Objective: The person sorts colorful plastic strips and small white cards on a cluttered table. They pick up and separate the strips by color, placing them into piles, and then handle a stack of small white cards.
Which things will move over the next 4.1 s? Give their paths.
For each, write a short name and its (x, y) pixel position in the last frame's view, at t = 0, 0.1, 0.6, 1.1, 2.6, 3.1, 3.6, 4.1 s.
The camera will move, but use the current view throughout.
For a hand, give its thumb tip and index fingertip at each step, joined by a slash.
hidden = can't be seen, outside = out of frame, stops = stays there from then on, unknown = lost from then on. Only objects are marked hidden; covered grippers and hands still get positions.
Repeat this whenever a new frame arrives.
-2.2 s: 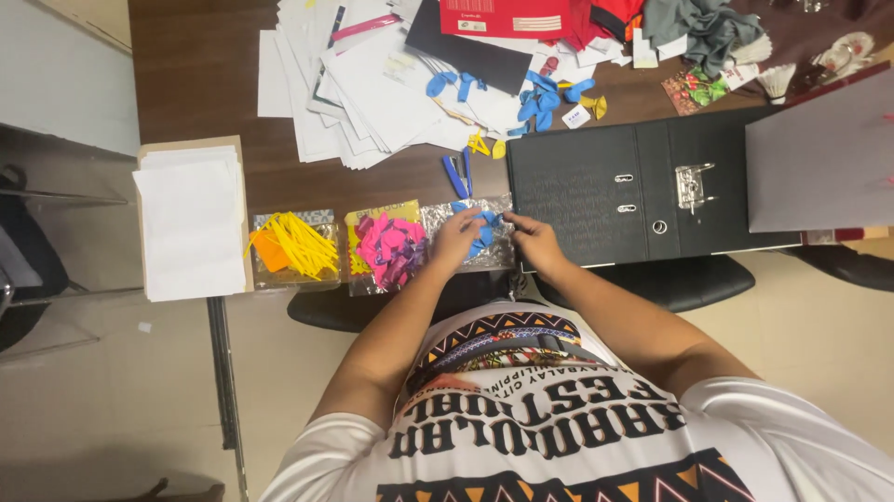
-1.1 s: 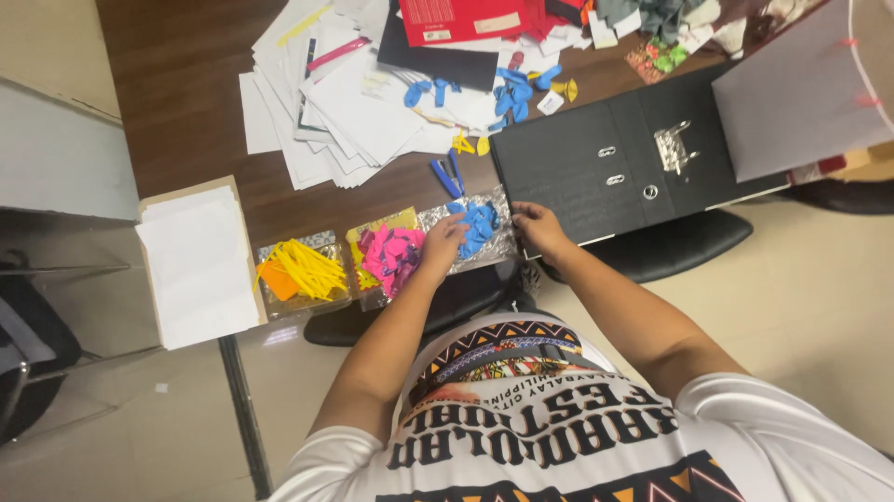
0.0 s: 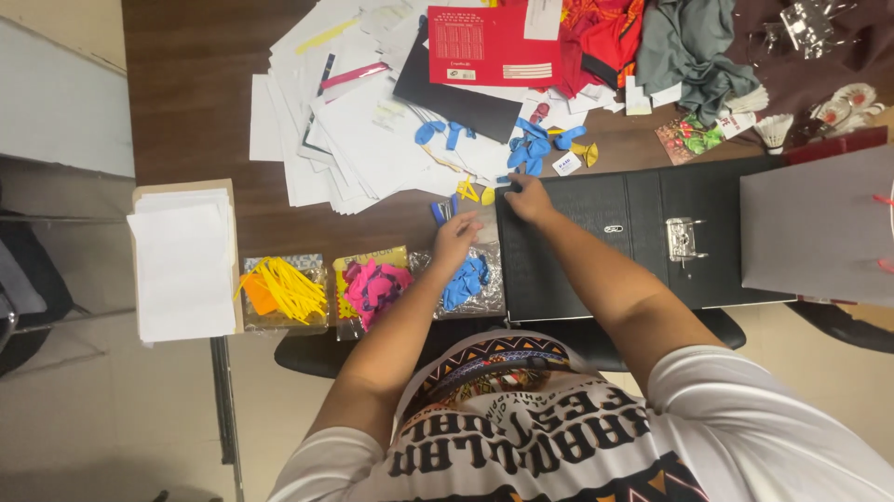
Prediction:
small blue balloon: (507, 179) (506, 176) (500, 195) (487, 248) hidden hidden hidden hidden
small blue balloon: hidden hidden hidden hidden hidden (547, 133) (568, 126) (558, 202)
left hand: (476, 224)/(477, 213) (472, 221)/(473, 210) (466, 220)/(465, 209) (444, 255)/(447, 242) (505, 207)/(507, 196) (515, 163)/(515, 153) (503, 176)/(503, 166) (483, 224)/(484, 212)
right hand: (505, 195)/(510, 175) (505, 190)/(510, 171) (512, 200)/(508, 189) (509, 248)/(499, 241) (541, 197)/(535, 188) (546, 142)/(540, 118) (576, 130)/(571, 114) (559, 206)/(564, 200)

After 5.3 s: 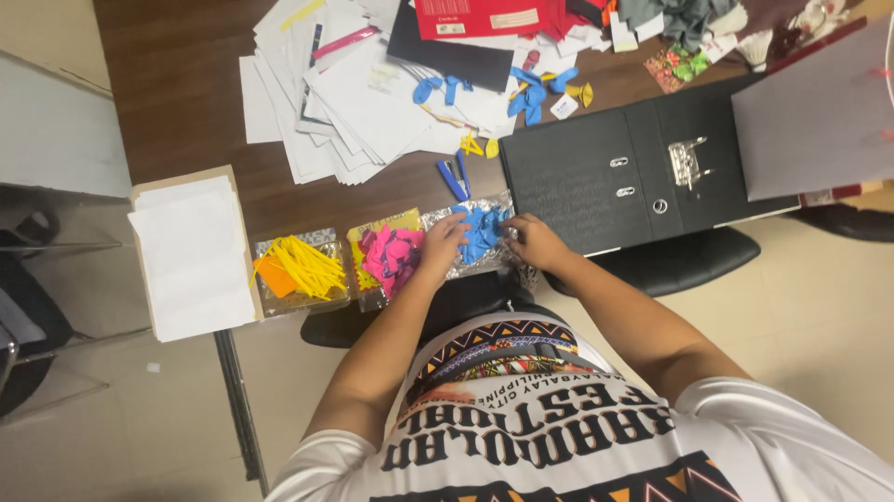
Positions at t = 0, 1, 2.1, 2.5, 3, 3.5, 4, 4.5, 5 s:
small blue balloon: (425, 89) (447, 94) (496, 169) (491, 214) hidden hidden hidden hidden hidden
small blue balloon: hidden hidden (514, 109) (514, 109) (514, 109) (514, 109) (514, 109) (504, 86) (507, 103)
left hand: (462, 227)/(464, 215) (444, 145)/(440, 134) (462, 229)/(463, 218) (450, 249)/(453, 238) (449, 245)/(454, 232) (477, 220)/(479, 208) (484, 171)/(485, 160) (481, 134)/(482, 125) (474, 150)/(475, 140)
right hand: (507, 242)/(501, 225) (472, 125)/(458, 98) (511, 170)/(512, 161) (497, 226)/(501, 216) (508, 238)/(509, 226) (528, 210)/(525, 201) (523, 157)/(519, 141) (507, 119)/(501, 96) (523, 113)/(520, 107)

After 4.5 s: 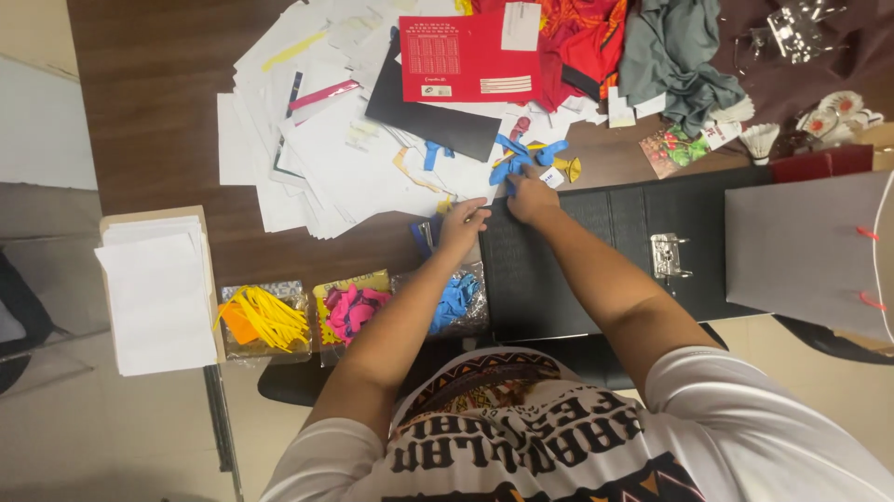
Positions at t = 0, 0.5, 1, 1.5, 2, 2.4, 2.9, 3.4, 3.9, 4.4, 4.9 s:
small blue balloon: (513, 180) (514, 198) (508, 262) (477, 255) stops
small blue balloon: hidden (532, 178) (532, 178) (532, 178) (532, 178) (532, 178) (532, 178) (541, 174) (485, 277) (462, 304) hidden
left hand: (484, 210)/(486, 199) (474, 228)/(476, 215) (462, 265)/(466, 250) (452, 281)/(457, 267) (451, 285)/(455, 270) (463, 260)/(464, 245) (492, 201)/(494, 189) (488, 204)/(489, 194) (477, 259)/(481, 258) (446, 292)/(449, 283) (442, 295)/(444, 284)
right hand: (512, 199)/(509, 173) (530, 199)/(527, 191) (520, 245)/(521, 236) (502, 282)/(518, 265) (505, 283)/(516, 265) (514, 261)/(519, 241) (520, 198)/(529, 170) (527, 192)/(535, 174) (493, 284)/(484, 264) (480, 290)/(468, 269) (488, 282)/(483, 258)

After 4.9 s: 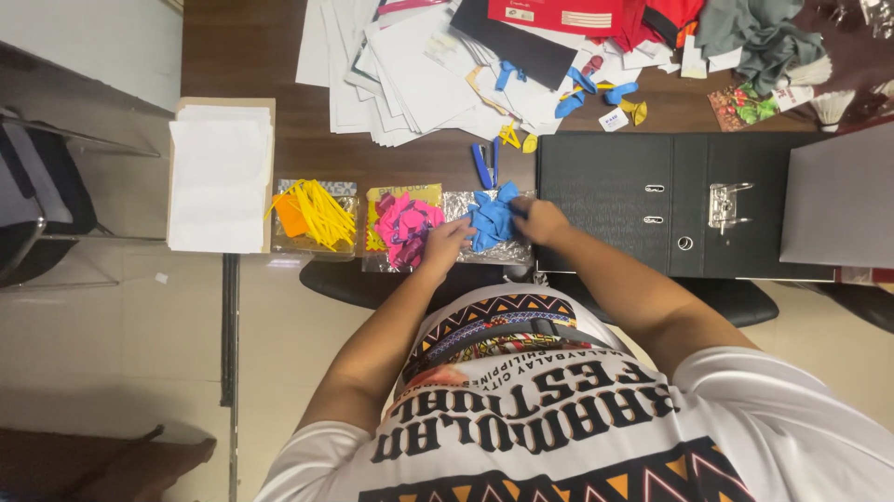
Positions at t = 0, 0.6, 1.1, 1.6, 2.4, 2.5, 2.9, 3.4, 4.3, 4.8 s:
long yellow balloon: (508, 137) (508, 137) (508, 137) (509, 147) (537, 182) (538, 200) (504, 185) (490, 230) (559, 188) (551, 178)
left hand: (467, 226)/(469, 217) (470, 224)/(472, 214) (472, 218)/(474, 208) (476, 221)/(479, 211) (497, 202)/(499, 185) (515, 198)/(514, 174) (508, 189)/(515, 185) (485, 175)/(516, 187) (536, 196)/(552, 189) (520, 196)/(532, 190)
right hand: (516, 220)/(513, 196) (506, 218)/(497, 200) (511, 221)/(498, 206) (515, 185)/(510, 162) (540, 160)/(545, 143) (534, 166)/(541, 144) (530, 170)/(526, 170) (524, 189)/(512, 180) (579, 136)/(576, 123) (572, 145)/(566, 127)

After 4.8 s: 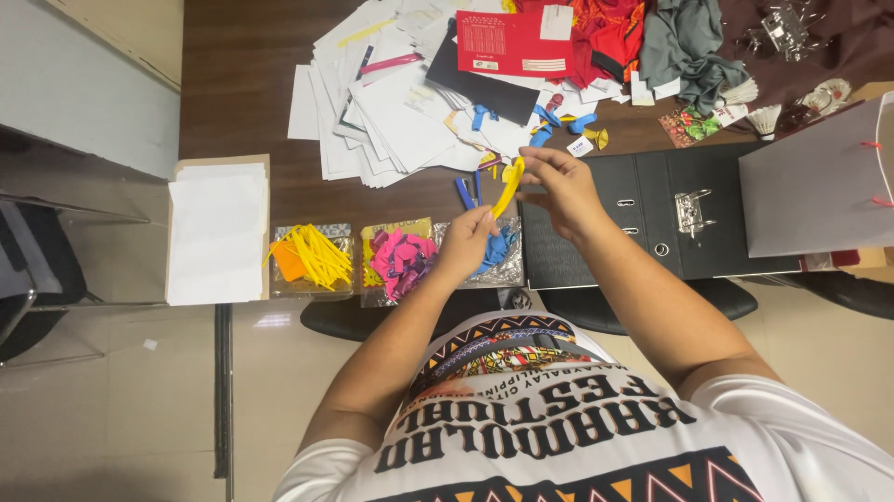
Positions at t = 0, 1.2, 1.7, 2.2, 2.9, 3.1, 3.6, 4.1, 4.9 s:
long yellow balloon: (507, 191) (457, 196) (431, 185) (428, 196) (458, 214) (452, 212) (448, 202) (463, 196) (444, 177)
long yellow balloon: hidden hidden (485, 186) (474, 174) (467, 192) (477, 152) (475, 193) (492, 184) (447, 182)
left hand: (490, 216)/(501, 210) (460, 209)/(469, 212) (438, 197)/(451, 202) (440, 204)/(448, 208) (470, 221)/(474, 225) (467, 218)/(473, 224) (460, 212)/(477, 210) (474, 205)/(485, 202) (448, 188)/(467, 198)
right hand: (529, 163)/(522, 149) (454, 177)/(452, 156) (482, 217)/(484, 204) (467, 211)/(464, 190) (474, 185)/(464, 190) (473, 166)/(476, 138) (488, 174)/(474, 179) (509, 157)/(506, 146) (442, 168)/(446, 162)

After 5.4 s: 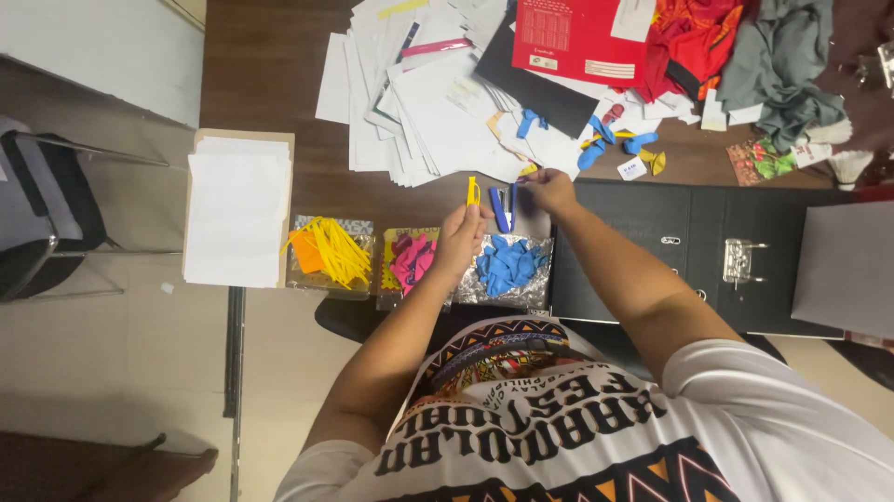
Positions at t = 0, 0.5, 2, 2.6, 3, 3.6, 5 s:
long yellow balloon: (472, 192) (483, 191) (509, 207) (510, 228) (530, 239) (593, 238) (570, 211)
long yellow balloon: (475, 195) (486, 194) (510, 210) (510, 231) (531, 242) (600, 241) (573, 227)
long yellow balloon: (623, 135) (623, 135) (533, 242) (526, 238) (601, 222) (633, 232) (603, 248)
left hand: (473, 206)/(488, 218) (484, 204)/(498, 217) (521, 221)/(523, 226) (521, 241)/(521, 244) (544, 252)/(544, 254) (619, 253)/(616, 253) (568, 215)/(584, 225)
right hand: (526, 184)/(528, 181) (587, 158)/(592, 156) (541, 237)/(533, 241) (547, 212)/(535, 209) (579, 234)/(573, 227) (663, 199)/(661, 195) (615, 227)/(610, 226)

